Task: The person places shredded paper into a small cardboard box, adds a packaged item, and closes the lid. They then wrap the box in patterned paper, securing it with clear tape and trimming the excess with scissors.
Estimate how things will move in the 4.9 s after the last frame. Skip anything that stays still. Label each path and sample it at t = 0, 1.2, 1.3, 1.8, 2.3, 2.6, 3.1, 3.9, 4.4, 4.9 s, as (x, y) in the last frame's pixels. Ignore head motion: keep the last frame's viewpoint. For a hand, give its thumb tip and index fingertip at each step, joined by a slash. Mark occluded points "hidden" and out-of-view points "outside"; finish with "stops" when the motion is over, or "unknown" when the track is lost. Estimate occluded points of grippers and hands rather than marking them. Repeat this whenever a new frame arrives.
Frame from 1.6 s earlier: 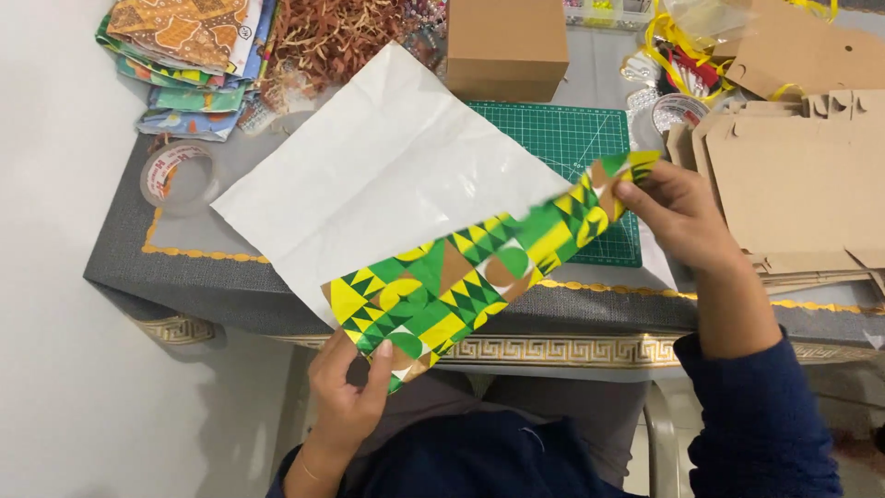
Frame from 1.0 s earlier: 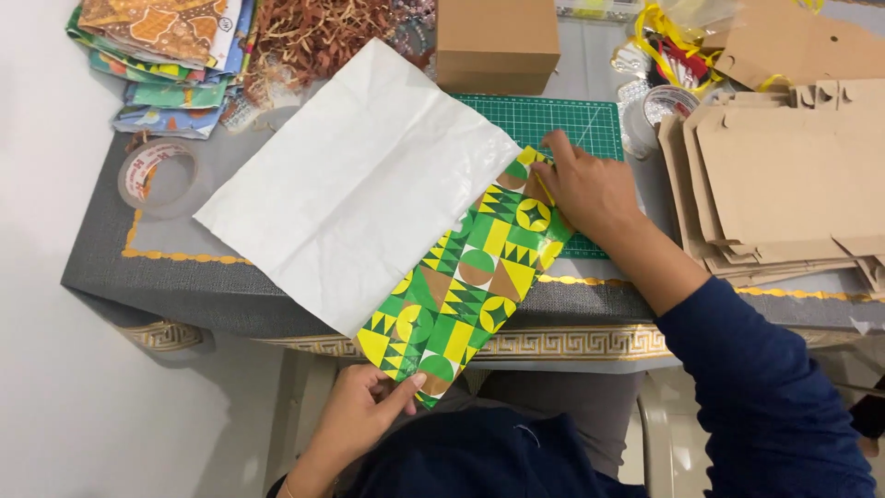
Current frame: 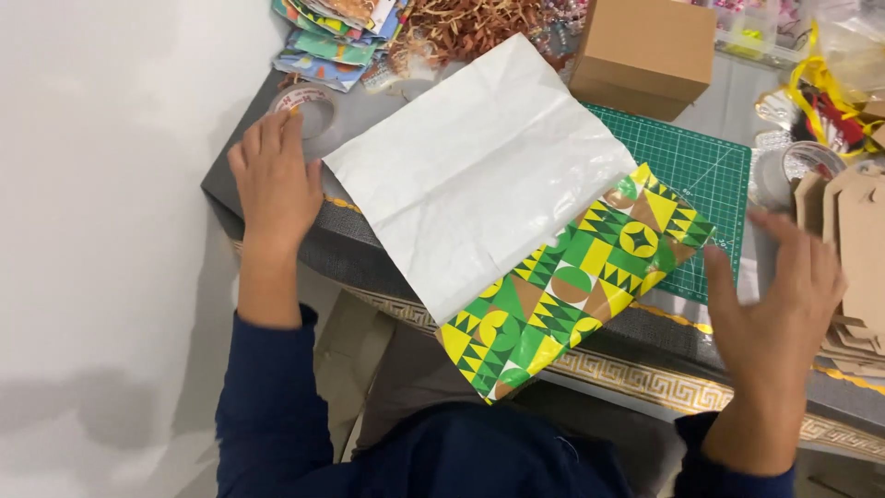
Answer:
clear tape roll with red lettering: (304, 113) (541, 343) (565, 359) (553, 337) (579, 344) (565, 350) (561, 340) (562, 318) (546, 308) (544, 313)
left hand: (314, 160)/(304, 131) (564, 427)/(556, 366) (570, 435)/(577, 367) (573, 406)/(575, 347) (572, 407)/(577, 357) (568, 417)/(576, 350) (569, 401)/(573, 342) (582, 392)/(575, 351) (581, 370)/(582, 344) (583, 371)/(581, 350)
right hand: (710, 248)/(753, 219) (599, 338)/(597, 327) (616, 327)/(623, 322) (602, 358)/(596, 337) (620, 317)/(633, 310) (618, 340)/(622, 330) (595, 369)/(589, 348) (621, 344)/(626, 333) (597, 355)/(618, 348) (598, 359)/(622, 347)

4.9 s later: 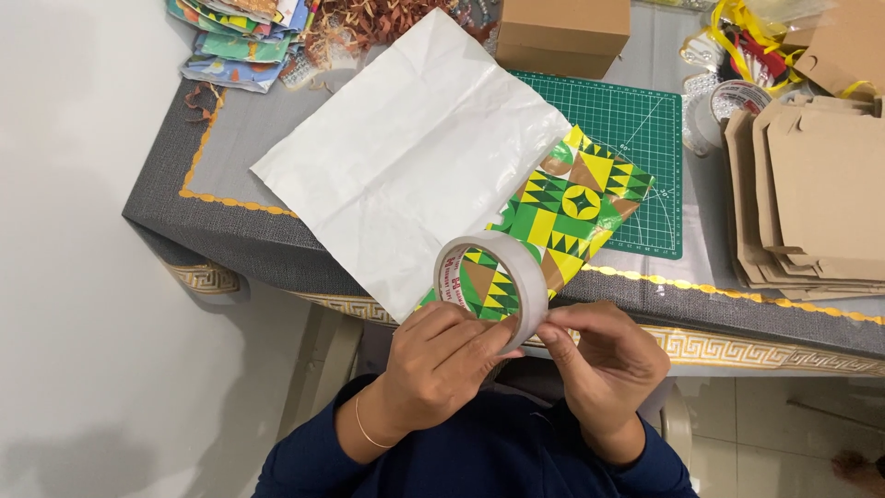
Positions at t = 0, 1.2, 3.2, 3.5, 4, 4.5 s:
clear tape roll with red lettering: (491, 289) (481, 294) (347, 266) (346, 268) (302, 258) (172, 296)
stack of flat cardboard box blanks: (813, 194) (813, 194) hidden outside outside (712, 186)
left hand: (520, 341)/(514, 321) (506, 322)/(521, 310) (411, 307)/(377, 312) (410, 308)/(375, 314) (367, 294)/(335, 302) (248, 307)/(222, 323)
right hand: (539, 326)/(559, 310) (552, 303)/(546, 308) unknown

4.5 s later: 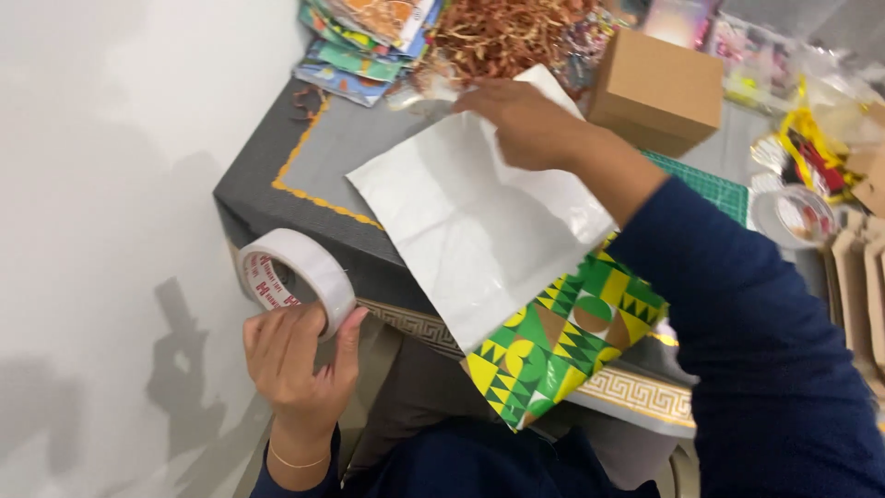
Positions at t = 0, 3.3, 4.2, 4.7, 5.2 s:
green and yellow patterned wrapping paper with white back: (505, 242) (505, 242) (513, 226) (501, 210) (501, 210)
clear tape roll with red lettering: (296, 282) hidden (522, 258) (556, 253) (575, 246)
stack of flat cardboard box blanks: (857, 290) outside (861, 299) stops
left hand: (361, 306)/(332, 316) (249, 225)/(245, 213) (550, 315)/(521, 304) (577, 310)/(564, 285) (599, 292)/(582, 232)
right hand: (517, 128)/(462, 107) (876, 348)/outside (622, 335)/(616, 307) (619, 297)/(619, 269) (618, 221)/(616, 222)

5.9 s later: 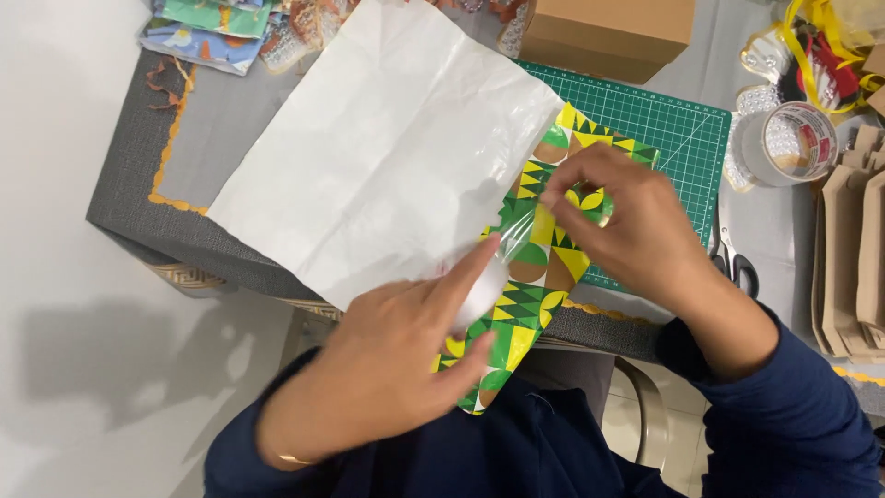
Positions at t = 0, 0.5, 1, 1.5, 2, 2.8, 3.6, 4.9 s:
clear tape roll with red lettering: (473, 290) (474, 289) (465, 273) (466, 267) (464, 266) (464, 268) (472, 261) (481, 252)
black-handled scissors: (729, 257) (729, 257) (729, 257) (729, 257) (729, 257) (729, 257) (729, 257) (539, 277)
left hand: (489, 339)/(494, 239) (476, 313)/(486, 226) (471, 287)/(481, 222) (470, 280)/(485, 220) (470, 278)/(481, 221) (468, 277)/(475, 228) (462, 268)/(467, 224) (446, 237)/(451, 183)
right hand: (550, 200)/(551, 200) (513, 204)/(525, 207) (509, 205)/(519, 206) (510, 206)/(518, 202) (509, 203)/(526, 202) (491, 219)/(516, 201) (712, 288)/(750, 281) (551, 297)/(556, 268)

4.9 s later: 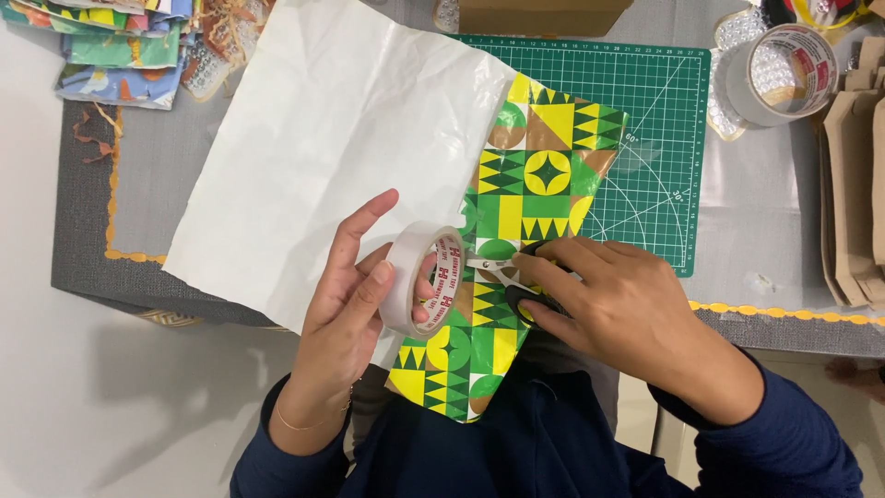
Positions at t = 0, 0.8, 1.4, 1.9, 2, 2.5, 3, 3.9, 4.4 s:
green and yellow patterned wrapping paper with white back: (401, 208) (401, 208) (401, 208) (401, 208) (401, 208) (413, 206) (423, 200) (419, 203) (453, 206)
clear tape roll with red lettering: (422, 279) (407, 281) (135, 213) (114, 154) (116, 167) stops
black-handled scissors: (509, 277) (503, 270) (601, 224) (725, 211) stops
left hand: (386, 266)/(392, 198) (371, 259)/(376, 203) (123, 224)/(121, 174) (171, 175)/(151, 146) (221, 189)/(187, 144) (401, 277)/(410, 219) (451, 275)/(479, 230) (450, 277)/(477, 232) (491, 497)/(465, 323)
right hand: (523, 297)/(523, 267) (526, 276)/(512, 261) (607, 260)/(620, 220) (626, 219)/(551, 198) (470, 276)/(443, 213) (508, 223)/(509, 222) (488, 240)/(492, 234) (497, 245)/(506, 247) (596, 245)/(598, 255)

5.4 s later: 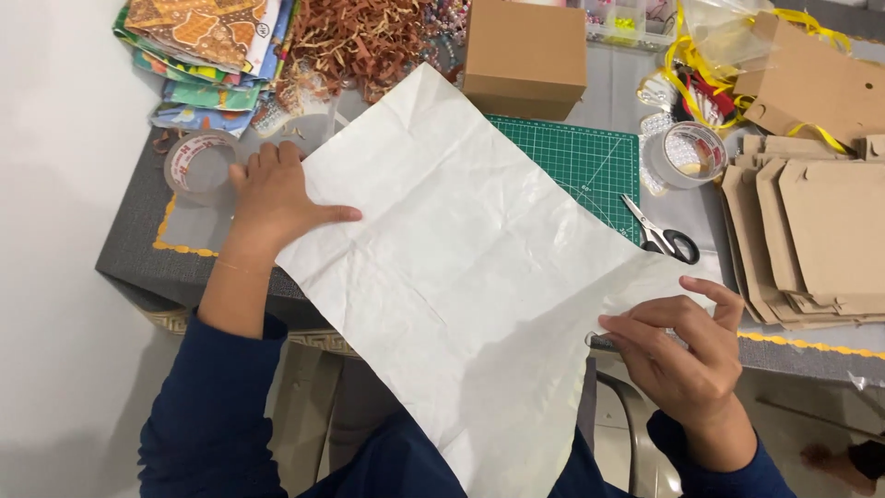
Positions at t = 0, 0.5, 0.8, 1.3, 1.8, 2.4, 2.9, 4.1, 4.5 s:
green and yellow patterned wrapping paper with white back: (477, 277) (408, 206) (406, 148) (464, 127) (468, 172) (488, 186) (496, 173) (510, 125) (514, 120)
small brown cardboard box: (524, 58) (524, 58) (524, 58) hidden hidden outside (672, 115) (530, 196) (532, 188)
right hand: (612, 314)/(606, 324) (593, 323)/(563, 322) (511, 289)/(515, 294) (532, 285)/(529, 276) (574, 112)/outside (661, 71)/outside (656, 241)/(717, 115) (581, 267)/(551, 240) (578, 254)/(573, 241)

